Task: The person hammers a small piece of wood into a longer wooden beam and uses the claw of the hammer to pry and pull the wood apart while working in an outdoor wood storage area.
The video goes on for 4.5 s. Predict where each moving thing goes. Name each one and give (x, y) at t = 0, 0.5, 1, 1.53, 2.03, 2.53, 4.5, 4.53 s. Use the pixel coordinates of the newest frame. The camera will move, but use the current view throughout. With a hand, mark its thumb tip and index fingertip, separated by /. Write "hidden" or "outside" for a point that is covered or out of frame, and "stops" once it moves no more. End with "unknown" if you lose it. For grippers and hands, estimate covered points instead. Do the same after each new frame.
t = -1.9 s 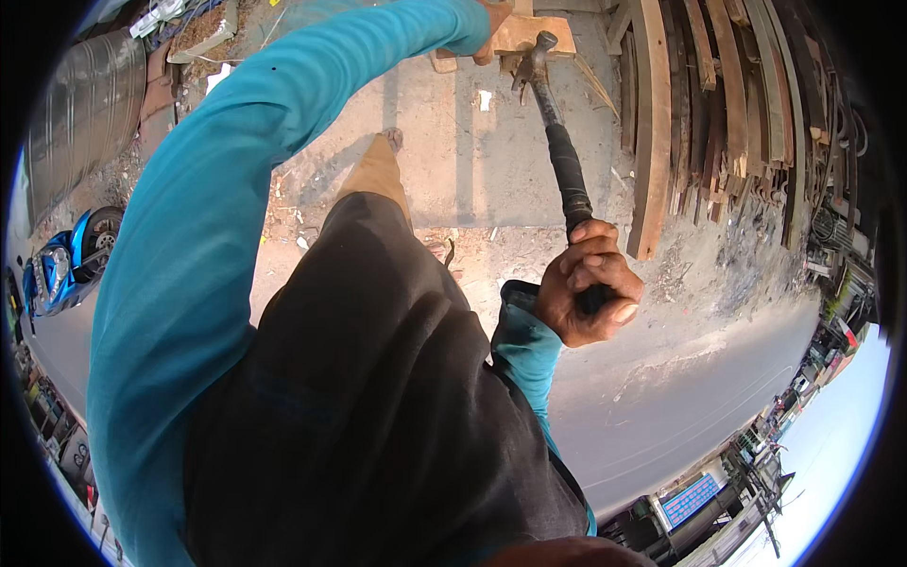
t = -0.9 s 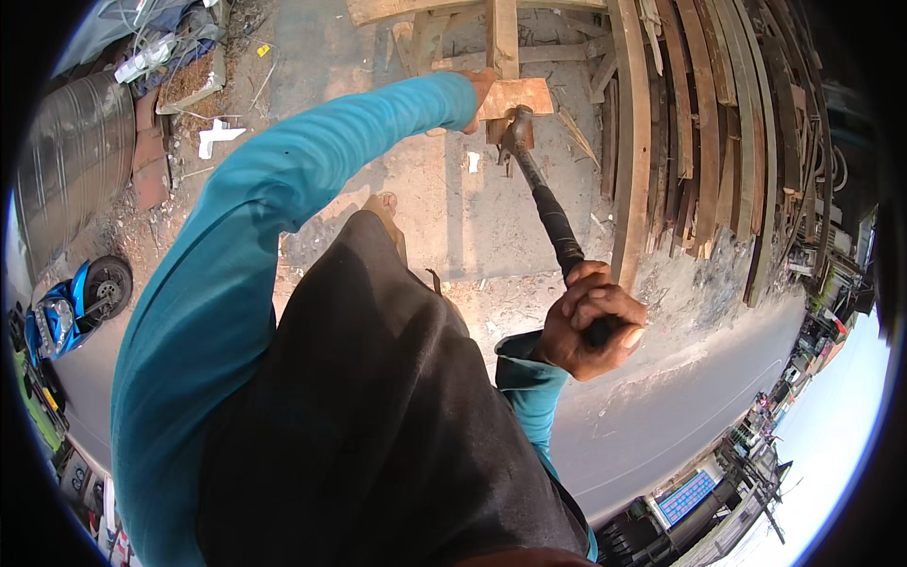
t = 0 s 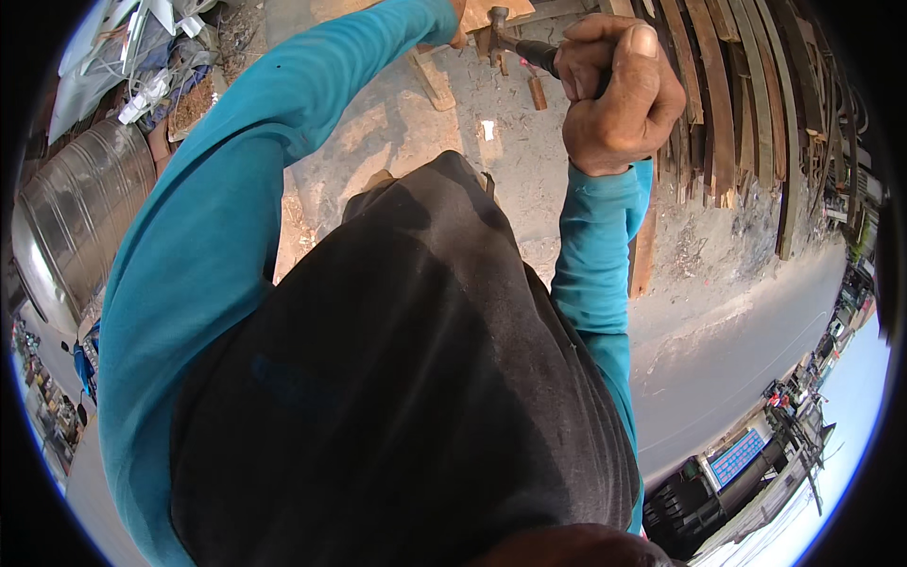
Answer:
claw hammer with black handle: (539, 54) (549, 59) (566, 110) (494, 141) (494, 120) (548, 121) (511, 125) (520, 125)
small wooden block: (496, 10) (478, 8) (488, 10) (486, 18) outside outside hidden hidden
left hand: (454, 51)/(460, 17) (447, 48)/(435, 14) (459, 48)/(447, 12) (459, 57)/(452, 19) (390, 15)/outside outside outside outside
right hand: (712, 80)/(652, 64) (696, 117)/(634, 87) (670, 207)/(653, 172) (464, 190)/(480, 175) (466, 146)/(476, 157) (504, 125)/(511, 139) (490, 141)/(498, 153) (496, 137)/(504, 151)

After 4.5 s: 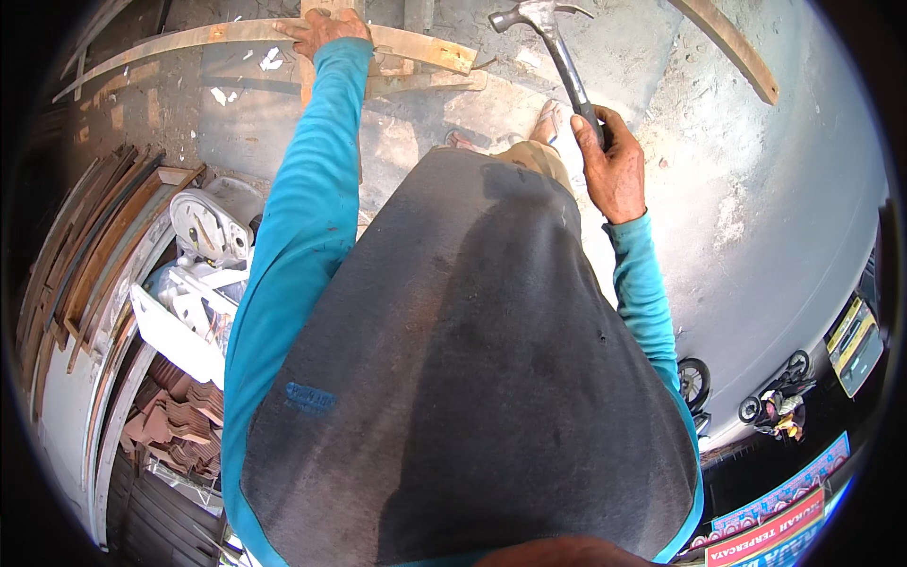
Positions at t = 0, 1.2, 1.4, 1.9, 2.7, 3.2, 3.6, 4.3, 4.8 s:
claw hammer with black handle: (572, 85) (613, 129) (615, 93) (588, 125) (556, 142) (557, 119) (546, 134) (644, 130) (542, 100)
long pale wooden beam: (262, 30) (402, 46) (254, 37) (254, 39) (256, 38) (252, 38) (414, 52) (271, 33) outside
left hand: (348, 11)/(319, 15) (348, 12)/(327, 11) (345, 11)/(326, 12) (347, 6)/(327, 10) (341, 11)/(319, 15) (335, 11)/(313, 12) (339, 13)/(316, 12) (419, 71)/(429, 13) (413, 75)/(420, 41)
right hand: (574, 121)/(587, 115) (596, 132)/(602, 150) (587, 103)/(596, 121) (569, 140)/(580, 151) (550, 164)/(554, 164) (550, 142)/(554, 141) (548, 147)/(537, 118) (634, 115)/(632, 108) (596, 84)/(580, 89)

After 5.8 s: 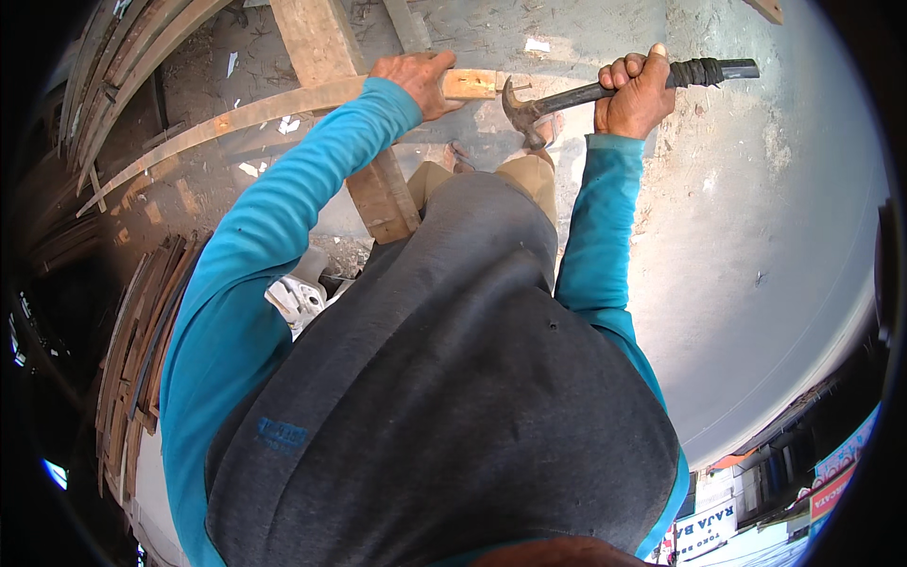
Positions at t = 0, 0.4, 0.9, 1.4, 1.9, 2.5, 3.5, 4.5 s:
claw hammer with black handle: (616, 85) (611, 85) (615, 129) (628, 101) (610, 111) (610, 148) (559, 120) (629, 101)
long pale wooden beam: (262, 111) (251, 112) (257, 110) (252, 116) (245, 115) (249, 119) (270, 114) (272, 85)
left hand: (459, 104)/(445, 65) (466, 103)/(452, 62) (474, 99)/(462, 59) (475, 97)/(464, 49) (476, 99)/(461, 41) (474, 94)/(462, 41) (465, 105)/(450, 69) (454, 83)/(456, 17)
right hand: (660, 52)/(645, 63) (662, 56)/(650, 69) (671, 129)/(658, 134) (685, 88)/(665, 92) (675, 111)/(657, 117) (670, 156)/(647, 154) (604, 104)/(595, 114) (691, 101)/(662, 100)

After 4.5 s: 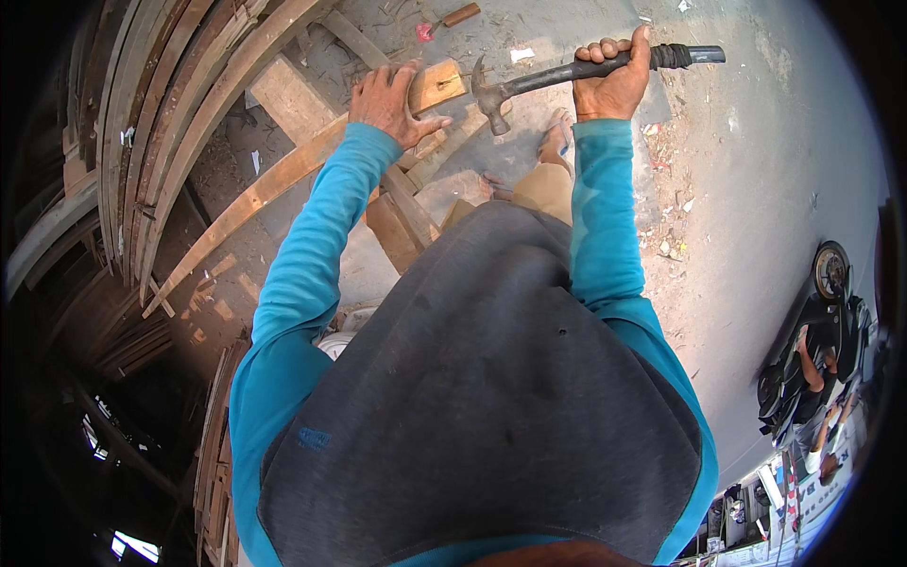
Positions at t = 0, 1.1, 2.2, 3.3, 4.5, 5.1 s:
claw hammer with black handle: (595, 67) outside (568, 9) (552, 21) (588, 31) (570, 23)
small wooden block: (391, 231) (391, 231) (391, 231) (461, 76) (477, 77) (466, 68)
long pale wooden beam: (281, 176) (282, 164) (268, 180) (335, 138) stops
left hand: (441, 119)/(415, 60) (397, 113)/(372, 89) (384, 117)/(349, 85) (503, 109)/(450, 120) (519, 110)/(487, 108) (510, 107)/(487, 103)
right hand: (649, 36)/(623, 50) outside outside outside outside/(655, 8) outside/(654, 3)

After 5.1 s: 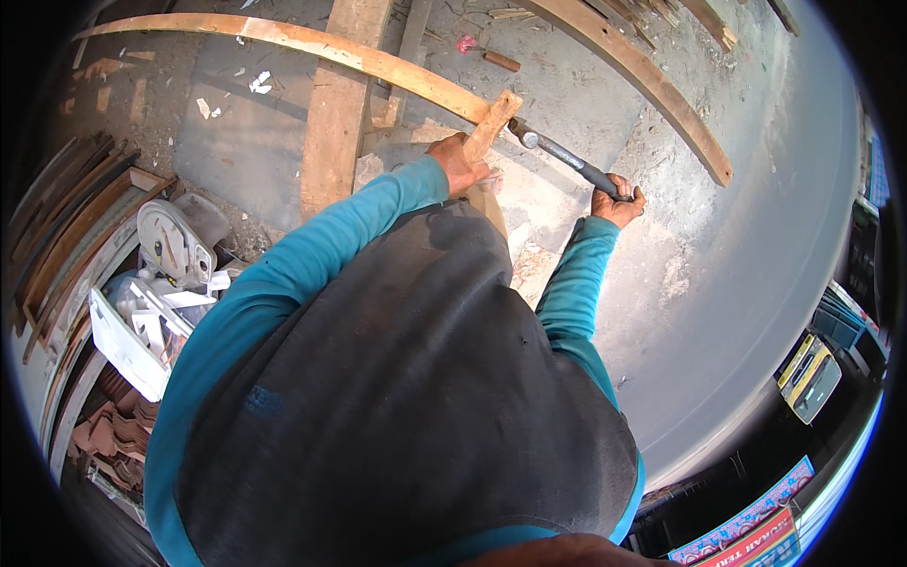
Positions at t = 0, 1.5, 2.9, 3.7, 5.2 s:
claw hammer with black handle: (570, 159) (573, 186) (599, 192) (592, 187) (569, 169)
small wooden block: (490, 126) (467, 136) (498, 140) (499, 132) (486, 138)
left hand: (484, 173)/(469, 152) (461, 175)/(459, 171) (497, 183)/(480, 165) (503, 178)/(489, 173) (493, 175)/(454, 160)
right hand: (643, 194)/(633, 200) (645, 224)/(641, 230) (623, 220)/(640, 239) (620, 224)/(650, 272) (603, 209)/(611, 209)

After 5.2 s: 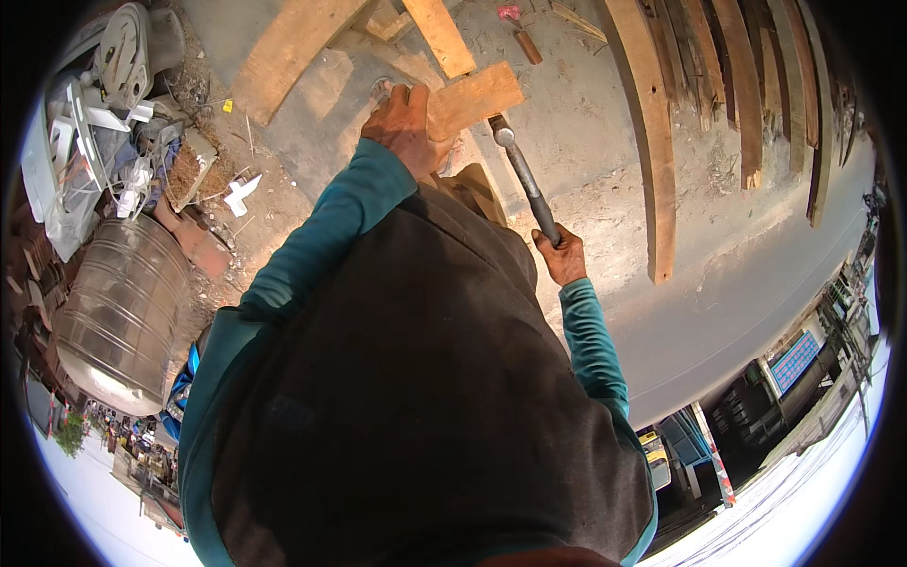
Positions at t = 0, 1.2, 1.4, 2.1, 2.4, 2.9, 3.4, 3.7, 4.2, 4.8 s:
claw hammer with black handle: (526, 179) (521, 149) (480, 102) (311, 10) outside hidden hidden hidden hidden hidden
small wooden block: (471, 101) (343, 173) (323, 172) (149, 135) (143, 74) (116, 70) hidden hidden hidden hidden
long pale wooden beam: (434, 26) (434, 26) (434, 26) (434, 26) (434, 26) (434, 26) (434, 26) (434, 26) (434, 26) outside
left hand: (451, 141)/(424, 103) (363, 204)/(330, 181) (344, 201)/(308, 182) (162, 144)/(144, 141) (149, 96)/(130, 88) (121, 73)/(115, 81) unknown
right hand: (534, 234)/(542, 238) (517, 203)/(524, 213) (484, 166)/(497, 177) (281, 40)/(295, 59) (229, 11)/(240, 25) unknown

